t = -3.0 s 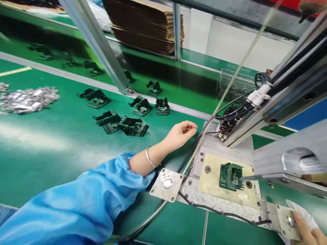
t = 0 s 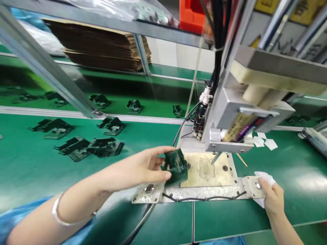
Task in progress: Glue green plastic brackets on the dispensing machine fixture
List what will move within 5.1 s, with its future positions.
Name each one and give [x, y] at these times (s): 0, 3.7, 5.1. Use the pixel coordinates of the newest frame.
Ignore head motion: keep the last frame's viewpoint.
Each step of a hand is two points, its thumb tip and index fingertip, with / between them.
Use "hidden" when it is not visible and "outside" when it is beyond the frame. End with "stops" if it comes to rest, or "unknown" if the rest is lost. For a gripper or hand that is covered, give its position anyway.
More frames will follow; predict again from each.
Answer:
right hand: [260, 179]/[256, 179] [248, 172]/[247, 168] [249, 169]/[248, 167]

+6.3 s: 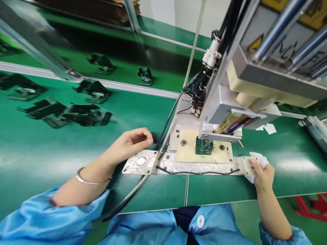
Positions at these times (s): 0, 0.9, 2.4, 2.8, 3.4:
green plastic bracket: [204, 146] [204, 146] [171, 79] [174, 82] [174, 82]
left hand: [155, 141]/[149, 143] [154, 141]/[149, 141] [176, 75]/[169, 73] [161, 72]/[153, 58] [134, 96]/[144, 100]

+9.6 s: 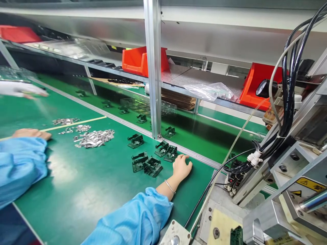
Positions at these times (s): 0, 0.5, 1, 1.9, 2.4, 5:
green plastic bracket: [237, 237] [237, 237] [237, 237] [237, 237] [238, 242] [212, 146]
green plastic bracket: [171, 154] [171, 154] [171, 154] [171, 154] [171, 154] [184, 168]
left hand: [191, 161]/[188, 158] [195, 163]/[194, 163] [196, 161]/[194, 163] [201, 161]/[200, 158] outside/[247, 236] [186, 173]/[187, 161]

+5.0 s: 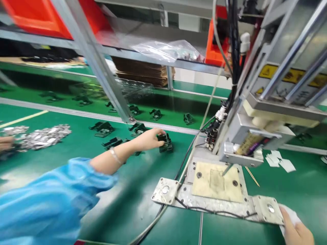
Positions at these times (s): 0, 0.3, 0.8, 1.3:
green plastic bracket: [165, 142] [185, 192] [204, 201] [219, 182]
left hand: [165, 145]/[166, 136] [183, 186]/[189, 180] [209, 214]/[209, 183] [223, 185]/[219, 170]

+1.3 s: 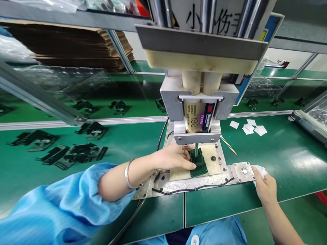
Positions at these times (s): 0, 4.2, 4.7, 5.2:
green plastic bracket: [197, 163] [192, 156] stops
left hand: [196, 167]/[195, 153] [151, 119]/[152, 122] [102, 114]/[106, 117] [150, 120]/[151, 122]

